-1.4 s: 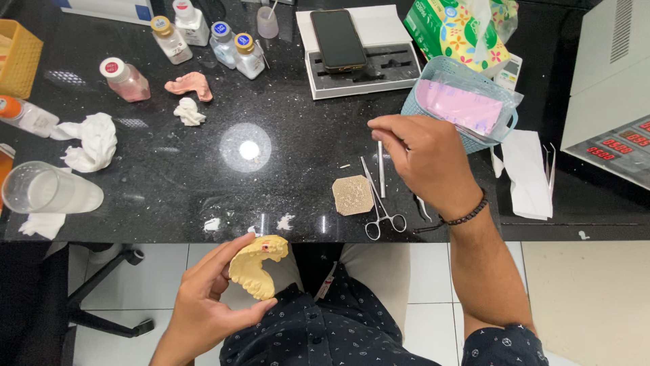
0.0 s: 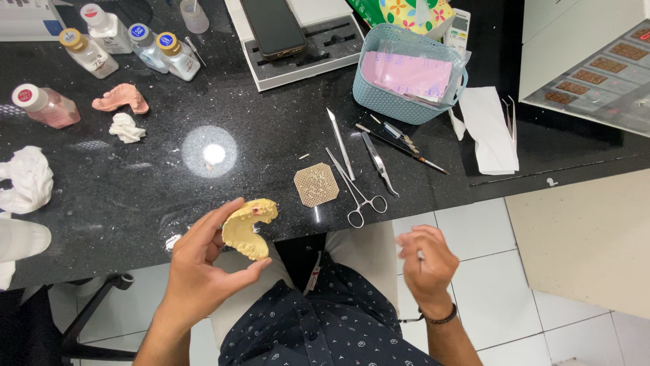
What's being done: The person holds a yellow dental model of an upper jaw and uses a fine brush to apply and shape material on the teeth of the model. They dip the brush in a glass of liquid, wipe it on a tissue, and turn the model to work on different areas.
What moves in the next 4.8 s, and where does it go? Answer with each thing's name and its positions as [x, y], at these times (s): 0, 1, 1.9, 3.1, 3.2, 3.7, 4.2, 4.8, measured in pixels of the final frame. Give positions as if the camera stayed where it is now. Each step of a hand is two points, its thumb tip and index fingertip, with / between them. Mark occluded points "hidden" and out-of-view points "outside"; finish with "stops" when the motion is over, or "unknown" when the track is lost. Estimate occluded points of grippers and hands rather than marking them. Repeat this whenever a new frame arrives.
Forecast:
yellow dental model: [244, 227] [260, 238] [267, 240] [259, 258] [252, 257] stops
grey curved-tip tweezers: [379, 164] [441, 173] [411, 196] [370, 128] [379, 130] stops
fine black-handled brush: [402, 149] [402, 149] [402, 149] [402, 149] [402, 149] [402, 149] [405, 145] [492, 177]
left hand: [266, 261]/[241, 199] [282, 274]/[262, 210] [287, 274]/[266, 214] [279, 289]/[256, 232] [273, 288]/[250, 233] [274, 286]/[254, 230] [275, 289]/[252, 233] [275, 286]/[251, 227]
right hand: [400, 231]/[400, 236] [418, 180]/[439, 163] [402, 200]/[402, 186] [373, 125]/[385, 127] [407, 104]/[416, 117] [589, 92]/[573, 114] [422, 164]/[420, 144] [443, 164]/[445, 159]

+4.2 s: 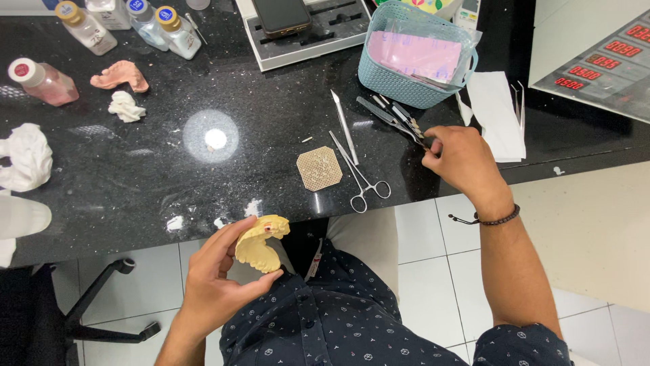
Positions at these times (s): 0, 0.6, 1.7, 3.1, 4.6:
yellow dental model: [257, 242] [254, 238] [253, 235] [238, 135] [234, 109]
fine black-handled brush: [411, 130] [502, 160] [434, 174] [433, 162] [433, 162]
left hand: [276, 274]/[254, 217] [276, 271]/[253, 212] [273, 269]/[251, 207] [244, 143]/[238, 124] [222, 104]/[230, 83]
right hand: [428, 152]/[426, 131] [450, 150]/[452, 145] [417, 164]/[414, 168] [417, 153]/[415, 154] [414, 151]/[413, 152]

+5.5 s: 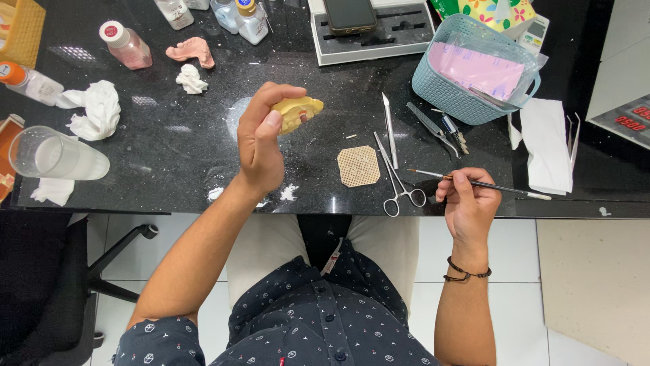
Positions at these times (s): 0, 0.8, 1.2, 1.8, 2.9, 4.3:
yellow dental model: [297, 112] [257, 221] [273, 240] [299, 250] [320, 240] [296, 226]
fine black-handled brush: [479, 184] [417, 131] [425, 139] [425, 139] [425, 139] [500, 147]
left hand: [276, 115]/[302, 96] [233, 193]/[273, 198] [256, 212]/[291, 218] [286, 219]/[316, 228] [311, 221]/[332, 211] [279, 217]/[304, 203]
right hand: [460, 170]/[458, 171] [423, 143]/[428, 116] [572, 121]/[555, 142] [397, 233]/[426, 222] [358, 241]/[359, 224] [485, 141]/[487, 139]

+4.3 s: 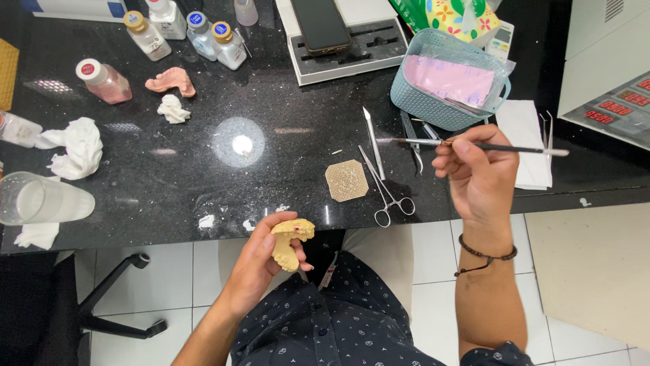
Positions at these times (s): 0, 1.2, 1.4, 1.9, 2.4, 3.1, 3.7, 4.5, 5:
yellow dental model: [288, 241] [235, 249] [258, 250] [253, 252] [275, 218] [280, 222] [304, 236] [310, 240] [308, 241]
fine black-handled brush: [475, 146] [259, 26] [52, 117] [25, 144] [449, 177] [428, 240] [405, 259] [410, 261] [417, 255]
left hand: [271, 233]/[295, 217] [209, 237]/[244, 224] [236, 238]/[268, 227] [230, 243]/[259, 226] [259, 224]/[267, 192] [274, 238]/[271, 201] [291, 249]/[299, 212] [306, 260]/[305, 216] [295, 253]/[303, 216]
right hand: [461, 142]/[463, 140] [245, 20]/[250, 35] [37, 117]/[41, 121] outside/[8, 152] [460, 179]/[451, 171] [430, 238]/[422, 230] [397, 259]/[396, 249] [406, 262]/[404, 251] [409, 255]/[410, 245]

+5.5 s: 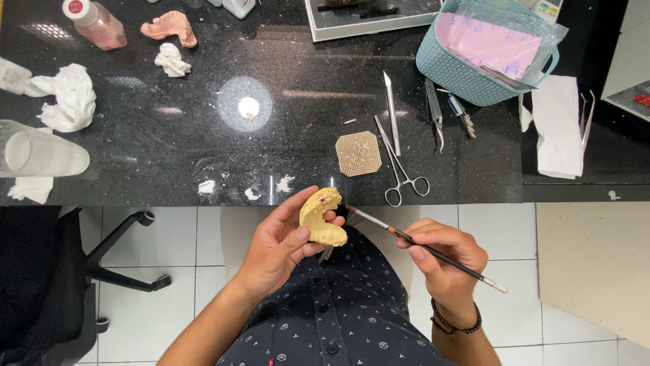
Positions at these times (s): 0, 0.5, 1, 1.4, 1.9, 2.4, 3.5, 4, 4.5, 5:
yellow dental model: [320, 217] [318, 217] [313, 216] [319, 212] [323, 218] [326, 221] [324, 230] [323, 230] [325, 228] [317, 231]
fine black-handled brush: [426, 248] [410, 251] [427, 241] [421, 248] [413, 250] [416, 255] [406, 268] [407, 272] [405, 282] [528, 188]
left hand: [305, 227]/[316, 188] [298, 217]/[318, 188] [287, 203]/[319, 189] [324, 241]/[316, 191] [327, 247]/[322, 197] [328, 251]/[325, 199] [312, 248]/[320, 198] [323, 257]/[320, 198] [329, 259]/[319, 202] [319, 258]/[311, 202]
right hand: [411, 247]/[417, 238] [392, 248]/[396, 240] [418, 239]/[418, 233] [407, 246]/[410, 238] [394, 248]/[396, 241] [396, 252]/[398, 245] [386, 256]/[392, 250] [388, 257]/[396, 253] [384, 261]/[392, 256] [528, 174]/[529, 156]

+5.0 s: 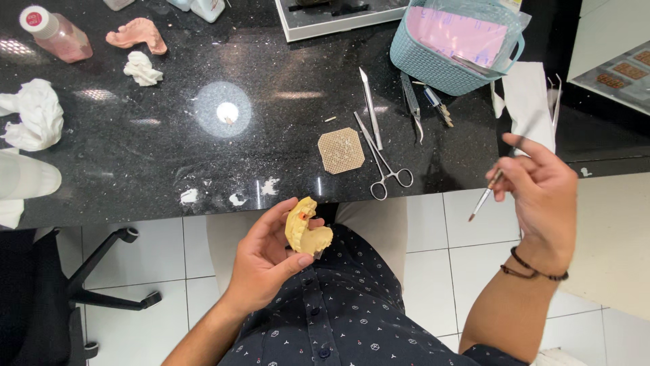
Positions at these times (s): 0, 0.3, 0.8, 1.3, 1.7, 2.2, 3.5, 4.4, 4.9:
yellow dental model: [305, 228] [304, 230] [306, 232] [318, 235] [323, 242] [322, 248] [324, 272] [328, 263] [331, 258]
folded white tissue: [528, 107] [528, 107] [531, 110] [531, 132] [331, 186] [318, 202] [317, 226] [397, 226] [370, 239]
fine black-handled brush: [503, 168] [449, 136] stops
left hand: [309, 255]/[297, 200] [308, 259]/[294, 203] [309, 261]/[297, 205] [304, 238]/[317, 198] [319, 250]/[321, 205] [328, 266]/[329, 218] [310, 250]/[333, 244] outside/[363, 331] [307, 242]/[338, 231]
right hand: [503, 155]/[503, 139] [509, 118]/[518, 115] [528, 91]/[524, 89] [539, 148]/[556, 151] [341, 235]/[332, 217] [337, 238]/[334, 229] [353, 257]/[344, 241] [431, 212]/[431, 206] [384, 231]/[381, 222]

